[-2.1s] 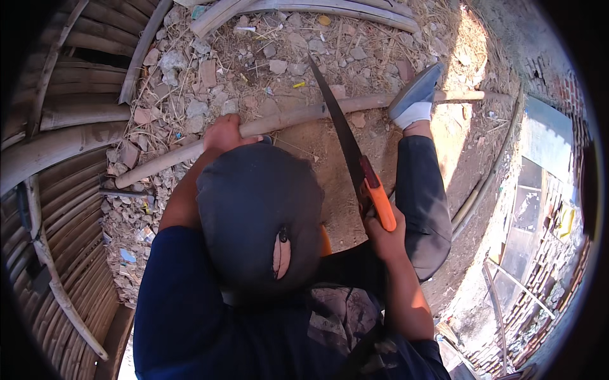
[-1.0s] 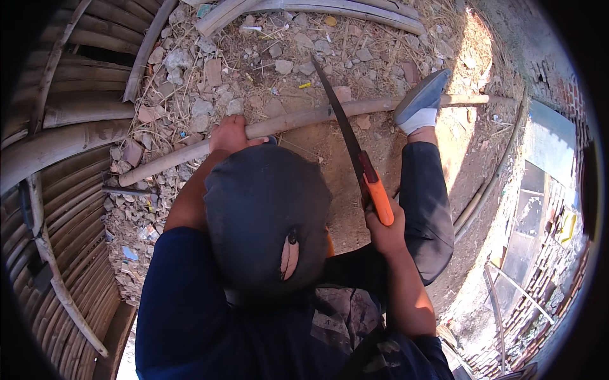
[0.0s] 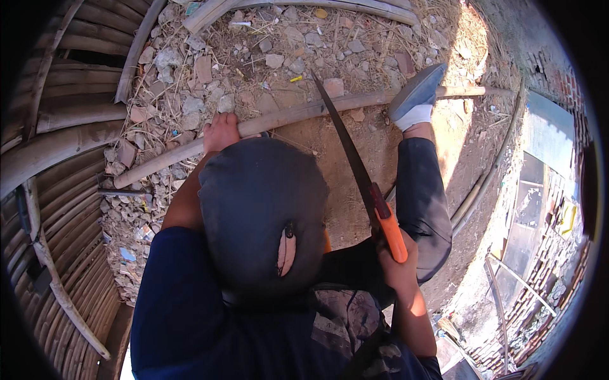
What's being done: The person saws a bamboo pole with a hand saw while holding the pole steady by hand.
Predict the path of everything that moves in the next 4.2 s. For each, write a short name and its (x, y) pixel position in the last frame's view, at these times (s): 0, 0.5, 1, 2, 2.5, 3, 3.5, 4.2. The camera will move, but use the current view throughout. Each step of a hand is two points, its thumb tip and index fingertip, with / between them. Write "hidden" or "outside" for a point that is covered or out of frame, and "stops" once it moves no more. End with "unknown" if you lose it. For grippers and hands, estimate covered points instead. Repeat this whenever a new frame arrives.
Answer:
hand saw with orange handle: (361, 173) (352, 157) (378, 178) (362, 173) (349, 139) (359, 169) (350, 161) (382, 157)
long bamboo pole: (303, 111) (303, 112) (320, 111) (304, 111) (304, 111) (303, 111) (301, 105) (302, 99)
left hand: (261, 138)/(234, 119) (258, 142)/(237, 123) (276, 132)/(252, 112) (260, 137)/(236, 118) (259, 138)/(239, 118) (260, 137)/(236, 118) (258, 132)/(238, 115) (239, 125)/(236, 114)
right hand: (378, 246)/(379, 239) (371, 230)/(370, 218) (392, 242)/(390, 230) (379, 242)/(377, 224) (368, 210)/(366, 208) (373, 225)/(374, 219) (366, 235)/(366, 225) (390, 264)/(395, 253)

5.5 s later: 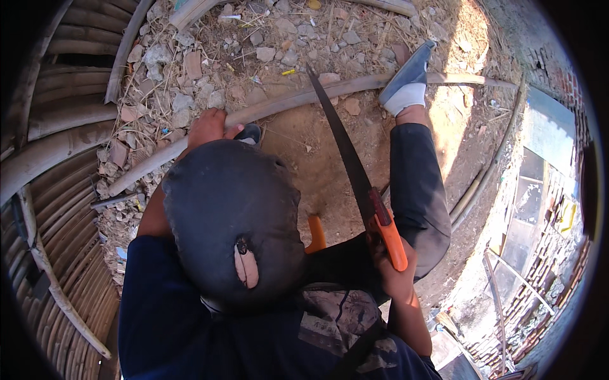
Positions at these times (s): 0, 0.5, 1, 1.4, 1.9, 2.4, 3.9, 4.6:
hand saw with orange handle: (358, 174) (352, 151) (347, 148) (353, 158) (364, 175) (342, 152) (331, 119) (373, 150)
left hand: (240, 127)/(224, 113) (245, 129)/(227, 114) (242, 130)/(223, 115) (243, 133)/(224, 117) (243, 129)/(225, 114) (245, 128)/(226, 113) (239, 134)/(222, 118) (236, 125)/(232, 101)
right hand: (380, 253)/(377, 242) (372, 226)/(367, 213) (371, 220)/(367, 214) (381, 229)/(376, 224) (379, 247)/(380, 240) (357, 226)/(353, 214) (345, 183)/(345, 177) (386, 242)/(388, 233)

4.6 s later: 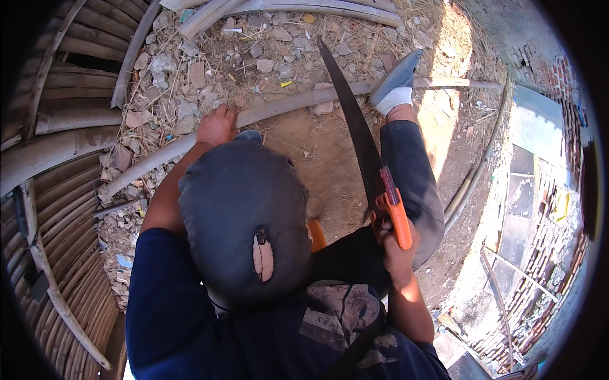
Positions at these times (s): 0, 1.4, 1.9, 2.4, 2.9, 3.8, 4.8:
hand saw with orange handle: (366, 150) (350, 168) (351, 163) (348, 165) (353, 163) (371, 124) (369, 166)
left hand: (238, 134)/(234, 112) (242, 134)/(226, 119) (243, 133)/(229, 121) (244, 133)/(229, 121) (225, 137)/(215, 117) (214, 137)/(216, 122) (233, 141)/(217, 123)
right hand: (385, 233)/(386, 225) (373, 233)/(371, 225) (378, 230)/(375, 223) (376, 236)/(378, 229) (380, 228)/(381, 220) (408, 201)/(412, 193) (390, 241)/(392, 235)

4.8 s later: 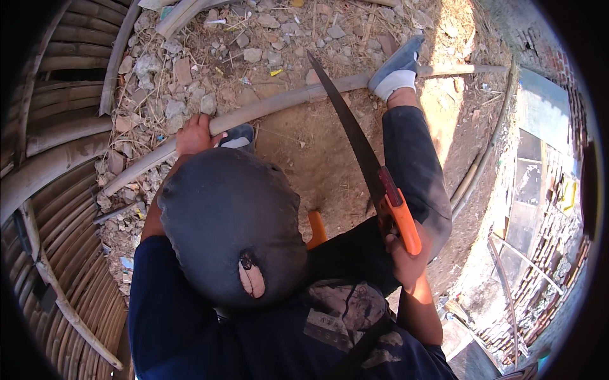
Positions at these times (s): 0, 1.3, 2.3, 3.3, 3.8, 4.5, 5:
hand saw with orange handle: (366, 158) (395, 171) (357, 168) (349, 165) (387, 147) (349, 149) (342, 149)
long bamboo pole: (287, 99) (288, 98) (286, 90) stops
left hand: (225, 136)/(208, 118) (222, 136)/(211, 117) (218, 131)/(210, 115) (219, 129)/(211, 114) (219, 129)/(211, 114) (213, 129)/(196, 114) (211, 124)/(195, 111)
right hand: (390, 239)/(392, 232) (408, 276)/(413, 267) (385, 255)/(385, 245) (378, 245)/(380, 241) (407, 246)/(412, 233) (372, 223)/(376, 217) (367, 220)/(367, 214)

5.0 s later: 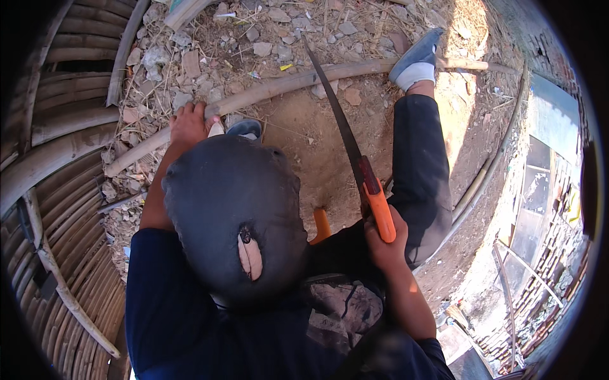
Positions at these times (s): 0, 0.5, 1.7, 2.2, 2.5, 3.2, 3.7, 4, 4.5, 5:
hand saw with orange handle: (351, 147) (356, 151) (352, 157) (356, 156) (370, 163) (349, 131) (349, 130) (353, 139) (366, 153) (381, 147)
left hand: (218, 117)/(203, 104) (219, 118)/(205, 106) (218, 116)/(204, 103) (219, 116)/(205, 104) (219, 118)/(205, 104) (235, 118)/(215, 101) (239, 108)/(221, 101) stops
right hand: (373, 221)/(373, 216) (375, 222)/(373, 210) (378, 228)/(376, 223) (377, 228)/(375, 221) (396, 242)/(395, 232) (370, 200)/(368, 188) (368, 201)/(368, 190) (374, 210)/(373, 202) (388, 227)/(388, 217) (423, 228)/(420, 218)

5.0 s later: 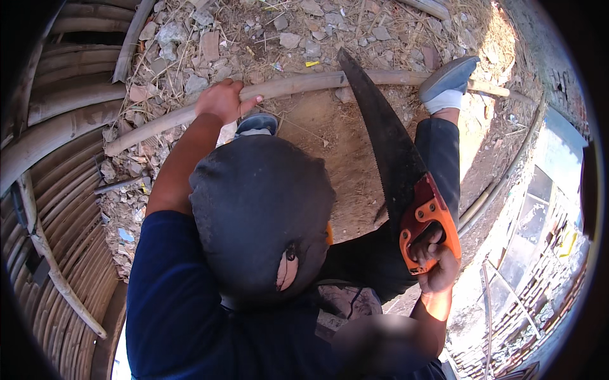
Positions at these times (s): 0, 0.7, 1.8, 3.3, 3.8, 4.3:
hand saw with orange handle: (400, 166) (369, 105) (390, 184) (400, 210) (382, 189) (378, 193)
left hand: (258, 99)/(238, 91) (258, 105)/(233, 94) (258, 104)/(234, 95) (201, 125)/(199, 111) (206, 124)/(201, 107) (206, 122)/(199, 108)
right hand: (428, 253)/(427, 243) (380, 176)/(382, 171) (407, 276)/(408, 267) (415, 285)/(413, 279) (397, 266)/(398, 263) (389, 267)/(389, 263)

